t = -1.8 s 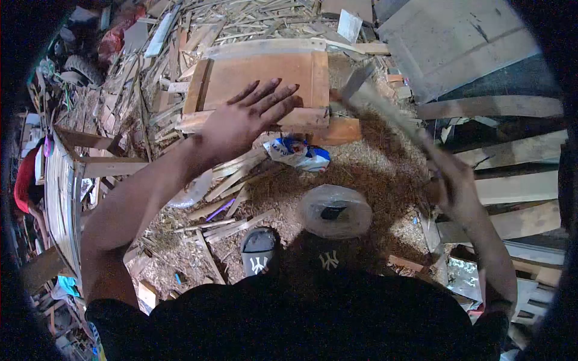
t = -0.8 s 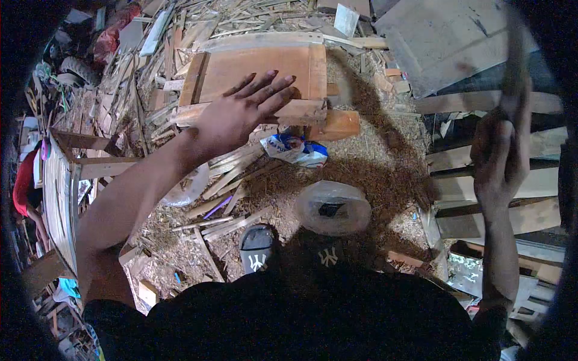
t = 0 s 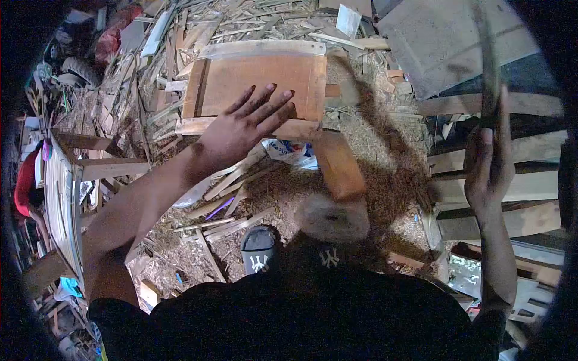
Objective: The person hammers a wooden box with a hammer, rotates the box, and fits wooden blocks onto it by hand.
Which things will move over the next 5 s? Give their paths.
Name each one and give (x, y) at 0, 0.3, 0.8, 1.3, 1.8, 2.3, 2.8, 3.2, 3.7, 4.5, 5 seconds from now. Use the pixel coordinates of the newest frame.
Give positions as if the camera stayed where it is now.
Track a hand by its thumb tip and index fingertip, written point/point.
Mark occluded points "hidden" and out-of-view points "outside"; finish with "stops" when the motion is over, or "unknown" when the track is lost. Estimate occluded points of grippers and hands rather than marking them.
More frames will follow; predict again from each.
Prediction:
wooden box frame with panel: (256, 88) (255, 86) (250, 79) (262, 60) (267, 58) (256, 55) (249, 59) (247, 65) (247, 72) (248, 72) (250, 78)
hammer: (490, 77) (381, 128) (401, 115) (427, 110) (388, 150) (383, 145) hidden hidden hidden hidden hidden
thick orange-brown wooden block: (339, 165) (339, 165) (339, 165) (339, 165) (339, 165) (336, 177) (335, 143) (338, 127) (347, 150) (352, 148) (331, 123)
left hand: (260, 129)/(292, 103) (260, 125)/(292, 99) (254, 114)/(287, 89) (230, 80)/(268, 47) (245, 63)/(276, 38) (259, 69)/(278, 43) (254, 72)/(277, 46) (261, 80)/(280, 55) (266, 92)/(279, 64) (259, 98)/(277, 67) (268, 106)/(284, 77)
right hand: (480, 130)/(484, 86) (421, 173)/(405, 138) (426, 168)/(424, 134) (439, 150)/(438, 126) (398, 166)/(401, 161) (330, 153)/(333, 141) (335, 140)/(345, 117) (336, 128)/(346, 106) (350, 129)/(366, 105) (345, 154)/(347, 118) (318, 142)/(325, 96)

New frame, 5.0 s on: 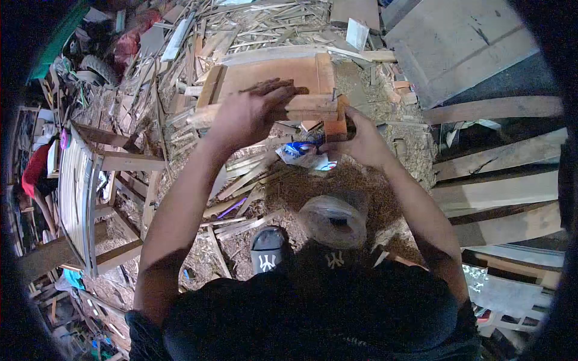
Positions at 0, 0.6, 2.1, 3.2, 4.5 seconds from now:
hammer: hidden hidden (373, 112) (401, 77) (394, 94)
thick orange-brown wooden block: (337, 125) (339, 126) (324, 132) stops
left hand: (282, 111)/(297, 85) (294, 126)/(305, 98) (262, 127)/(298, 100) (260, 121)/(298, 99) unknown
right hand: (326, 145)/(333, 104) (332, 151)/(339, 105) (425, 153)/(406, 117) (440, 130)/(427, 94) (429, 144)/(415, 104)

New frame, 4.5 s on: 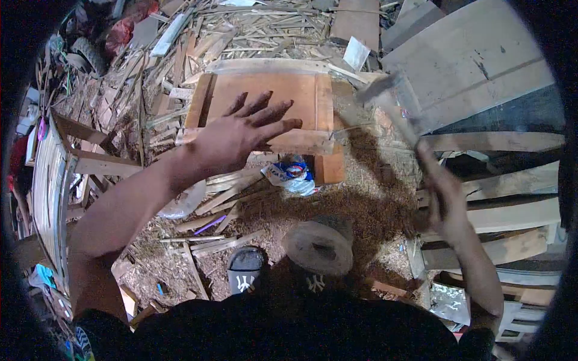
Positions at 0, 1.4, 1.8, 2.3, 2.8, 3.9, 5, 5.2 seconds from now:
wooden box frame with panel: hidden (261, 105) (263, 103) (265, 101) (265, 101) (269, 105) (273, 101) (272, 101)
hammer: (408, 134) (427, 124) (402, 125) (425, 113) (480, 96) (385, 160) (475, 104) (380, 162)
right hand: (427, 181)/(422, 142) (428, 188)/(429, 142) (426, 190)/(417, 148) (430, 176)/(427, 135) (463, 152)/(467, 114) (430, 190)/(434, 161) (462, 172)/(478, 126) (438, 184)/(440, 157)

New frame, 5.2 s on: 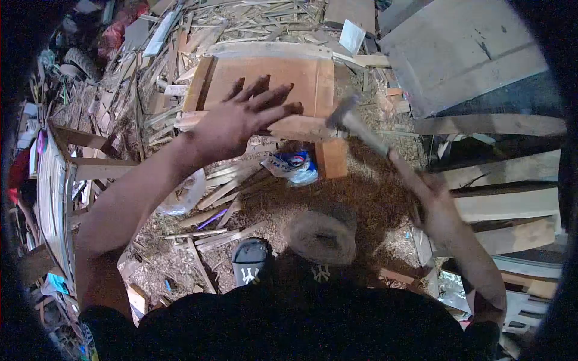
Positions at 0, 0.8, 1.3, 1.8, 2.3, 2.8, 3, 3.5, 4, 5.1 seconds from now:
hammer: (379, 147) (393, 162) (384, 150) (409, 127) (408, 137) (391, 151) (379, 155) (370, 149) stops
thick orange-brown wooden block: (331, 159) (331, 159) (331, 159) (331, 159) (331, 159) (331, 159) (331, 159) (331, 159) (342, 162) (347, 161)
right hand: (442, 170)/(443, 140) (411, 196)/(415, 209) (401, 189)/(397, 207) (426, 149)/(411, 175) (420, 159)/(414, 181) (401, 177)/(400, 189) (390, 176)/(394, 179) (353, 177)/(357, 136) (339, 197)/(344, 156) (376, 201)/(379, 148)

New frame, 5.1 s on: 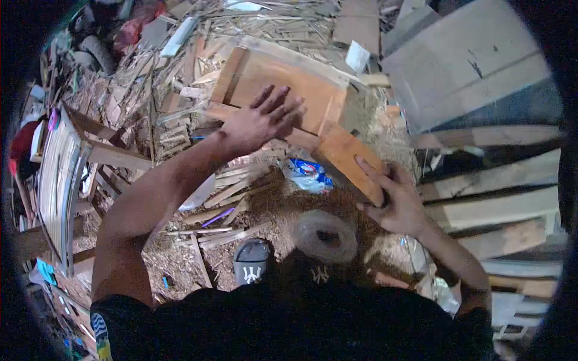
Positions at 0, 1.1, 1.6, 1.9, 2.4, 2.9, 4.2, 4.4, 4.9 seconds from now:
wooden box frame with panel: (280, 94) (276, 78) (277, 78) (276, 79) (274, 81) (282, 81) (281, 96) (281, 94) (280, 105)
thick orange-brown wooden block: (352, 162) (384, 133) (360, 163) (345, 165) (338, 169) (337, 167) (359, 162) (359, 164) (358, 169)
left hand: (279, 124)/(302, 101) (274, 88)/(300, 69) (257, 90)/(273, 65) (256, 90)/(274, 69) (257, 94)/(274, 74) (264, 95)/(277, 76) (265, 127)/(287, 91) (266, 127)/(287, 90) (271, 150)/(279, 98)
right hand: (376, 198)/(380, 152) (381, 161)/(396, 135) (361, 188)/(373, 159) (353, 189)/(362, 150) (349, 193)/(355, 155) (350, 189)/(353, 154) (358, 174)/(354, 167) (359, 176)/(354, 168) (372, 174)/(347, 170)

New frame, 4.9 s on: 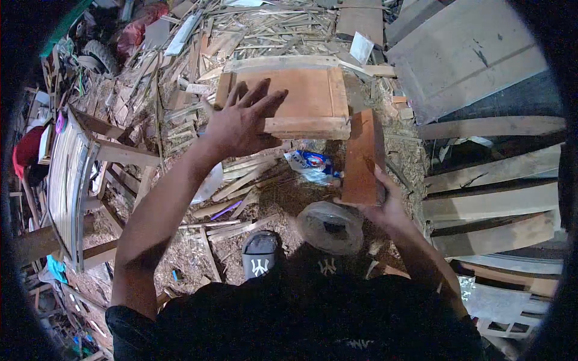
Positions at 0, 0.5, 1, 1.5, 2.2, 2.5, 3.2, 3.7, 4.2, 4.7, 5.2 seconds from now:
wooden box frame with panel: (282, 97) (281, 102) (283, 118) (285, 117) (277, 112) (278, 111) (275, 108) (276, 108) (276, 95) (247, 63) (276, 83)
thick orange-brown wooden block: (363, 159) (358, 159) (366, 175) (430, 164) (380, 193) (386, 184) (421, 125) (435, 116) (423, 136) (421, 138) (369, 158)
left hand: (275, 141)/(281, 91) (242, 130)/(199, 101) (266, 137)/(282, 130) (273, 140)/(287, 138) (260, 133)/(275, 130) (271, 135)/(286, 134) (270, 128)/(284, 126) (271, 129)/(285, 128) (264, 108)/(275, 111) (244, 62)/(235, 69) (274, 80)/(261, 77)
right hand: (377, 164)/(352, 161) (381, 157)/(346, 155) (370, 186)/(358, 186) (396, 215)/(406, 180) (396, 188)/(371, 194) (394, 199)/(382, 190) (413, 177)/(442, 136) (418, 167)/(453, 126) (425, 162)/(448, 131) (425, 162)/(449, 131) (363, 161)/(376, 135)

